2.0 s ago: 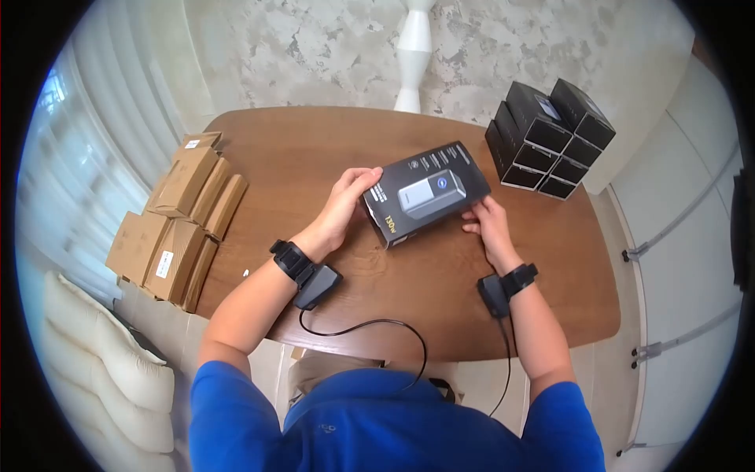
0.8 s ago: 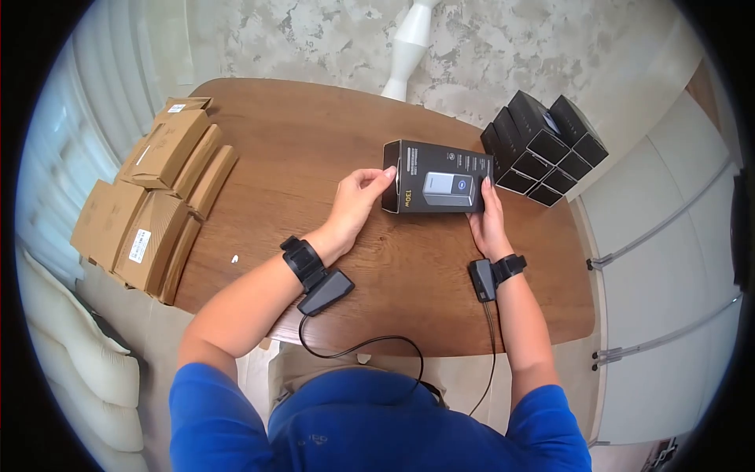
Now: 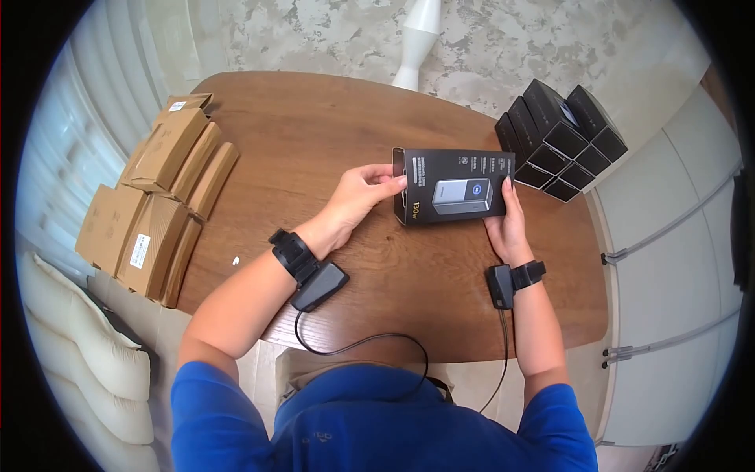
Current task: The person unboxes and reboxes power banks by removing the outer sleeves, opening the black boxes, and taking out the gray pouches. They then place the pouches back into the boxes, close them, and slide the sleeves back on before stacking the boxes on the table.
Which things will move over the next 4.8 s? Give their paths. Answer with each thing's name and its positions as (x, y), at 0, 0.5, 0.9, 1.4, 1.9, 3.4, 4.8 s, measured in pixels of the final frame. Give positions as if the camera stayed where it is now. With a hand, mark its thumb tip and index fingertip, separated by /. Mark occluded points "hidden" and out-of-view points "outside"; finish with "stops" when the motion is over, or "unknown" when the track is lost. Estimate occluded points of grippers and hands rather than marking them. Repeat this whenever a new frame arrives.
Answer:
black printed outer sleeve: (455, 185) (452, 188) (490, 171) (503, 154) (491, 148) (396, 108) (439, 118)
black inner box with smiley drawing: hidden hidden (401, 157) (357, 126) (428, 218) (434, 270) (434, 270)
left hand: (406, 177)/(400, 172) (403, 186)/(397, 186) (364, 137)/(360, 143) (295, 108)/(312, 117) (379, 186)/(373, 188) (393, 106)/(363, 119) (444, 122)/(406, 138)
right hand: (508, 179)/(494, 167) (506, 177)/(495, 166) (536, 175)/(522, 167) (548, 178)/(530, 170) (543, 175)/(515, 165) (477, 192)/(467, 187) (471, 195)/(464, 193)

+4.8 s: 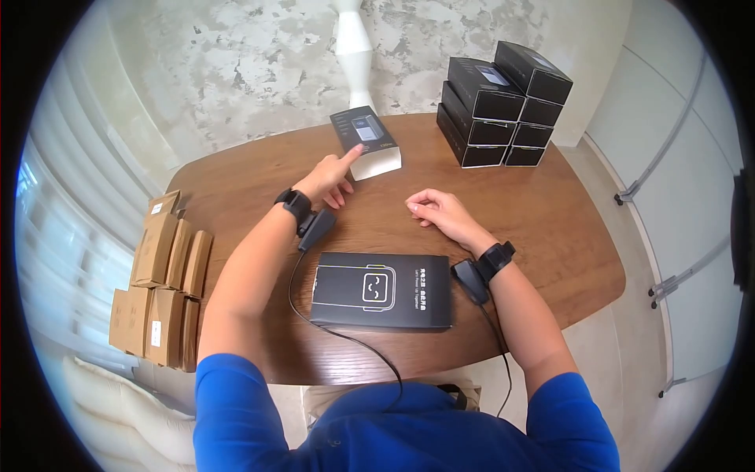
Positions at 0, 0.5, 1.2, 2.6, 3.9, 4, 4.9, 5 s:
black inner box with smiley drawing: (381, 291) (381, 291) (381, 291) (340, 285) (349, 283) (349, 287) (361, 264) (361, 266)
left hand: (362, 146)/(344, 171) (351, 167)/(328, 133) (360, 338)/(387, 257) (297, 228)/(324, 224) (313, 235)/(319, 238) (298, 223)/(313, 232) (326, 264)/(322, 257) (327, 269)/(321, 262)
right hand: (411, 204)/(408, 204) (411, 203)/(409, 203) (412, 204)/(409, 204) (363, 319)/(337, 254) (444, 221)/(437, 219) (430, 228)/(427, 229) (424, 233)/(432, 248) (423, 235)/(431, 249)

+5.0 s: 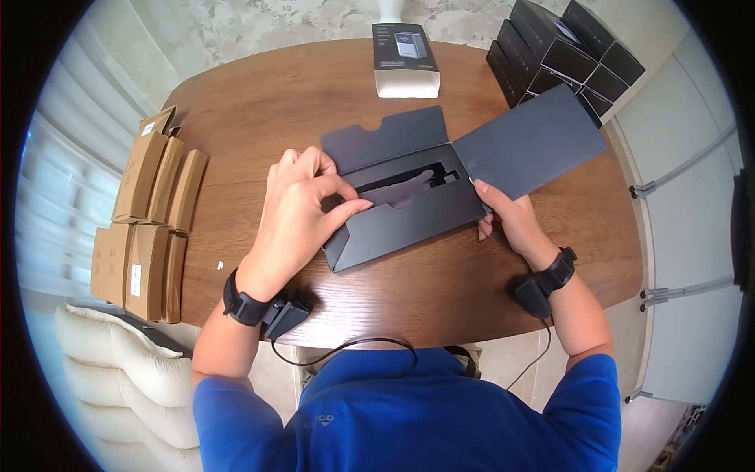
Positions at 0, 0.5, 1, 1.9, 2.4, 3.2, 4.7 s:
gray drawstring pouch: (398, 192) (403, 193) (405, 194) (232, 194) (253, 247) (236, 252) (242, 228)
left hand: (356, 205)/(348, 196) (353, 215)/(358, 198) (358, 212)/(360, 206) (127, 200)/(137, 188) (270, 299)/(239, 241) (237, 277)/(198, 247) (289, 264)/(271, 212)

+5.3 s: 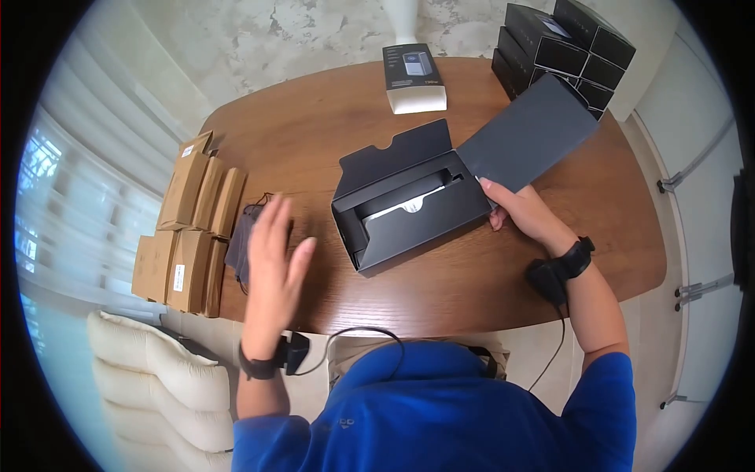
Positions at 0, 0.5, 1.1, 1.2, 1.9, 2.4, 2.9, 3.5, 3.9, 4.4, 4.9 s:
black inner box with smiley drawing: (410, 212) (423, 202) (441, 210) (435, 215) (411, 215) (403, 226) (403, 225) (416, 222) (422, 220) (520, 250) (620, 209)
left hand: (310, 242)/(286, 203) (384, 231)/(363, 162) (419, 231)/(429, 183) (410, 229)/(420, 182) (380, 182)/(409, 180) (367, 159)/(414, 183) (371, 165)/(414, 191) (380, 168)/(415, 189) (374, 164)/(406, 178) (430, 247)/(460, 251) (433, 249)/(453, 258)
right hand: (483, 178)/(483, 195) (491, 168)/(484, 168) (490, 189)/(498, 135) (480, 206)/(480, 137) (429, 263)/(390, 232) (397, 278)/(380, 252) (402, 249)/(393, 241) (391, 290)/(360, 249) (467, 229)/(449, 218) (498, 290)/(520, 237) (608, 207)/(628, 187)

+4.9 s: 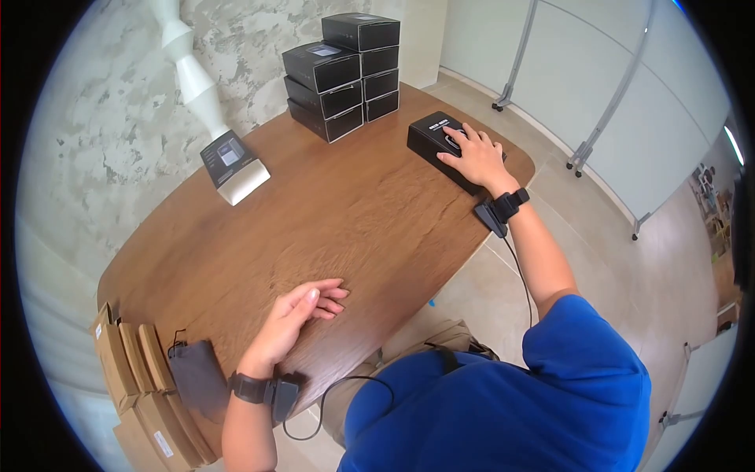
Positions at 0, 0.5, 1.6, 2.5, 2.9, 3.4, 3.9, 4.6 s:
black printed outer sleeve: (361, 31) (361, 31) (354, 30) (369, 56) (356, 213) (270, 282) (272, 249) (267, 226)
left hand: (313, 287)/(338, 284) (317, 287)/(336, 284) (319, 291)/(335, 285) (315, 290)/(333, 285) (318, 297)/(337, 291) (210, 260)/(223, 249) (217, 261)/(219, 256) (225, 253)/(239, 251)
right hand: (441, 156)/(448, 129) (438, 143)/(455, 111) (341, 35)/outside (392, 67)/(406, 35) (380, 230)/(386, 200) (328, 308)/(284, 266) (307, 269)/(253, 223) (296, 251)/(249, 221)

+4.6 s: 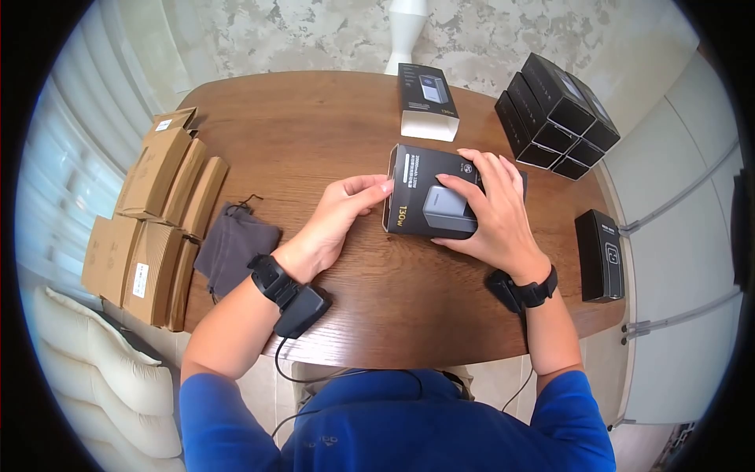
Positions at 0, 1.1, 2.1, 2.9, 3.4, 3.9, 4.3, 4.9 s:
black printed outer sleeve: (451, 195) (486, 175) (456, 176) (344, 98) (369, 87) (371, 93) stops
black inner box with smiley drawing: hidden (386, 160) (439, 268) (439, 268) (439, 268) (439, 268) (438, 268) (420, 242)
left hand: (388, 180)/(391, 185) (329, 137)/(344, 150) (391, 186)/(389, 179) (329, 115)/(332, 127) (374, 96)/(372, 100) (376, 104)/(380, 117) (395, 302)/(424, 212) (385, 293)/(396, 171)
right hand: (449, 235)/(446, 179) (485, 218)/(493, 152) (471, 213)/(480, 156) (462, 237)/(438, 203) (459, 239)/(433, 207) (460, 239)/(434, 207) (471, 215)/(454, 188) (443, 284)/(433, 216)

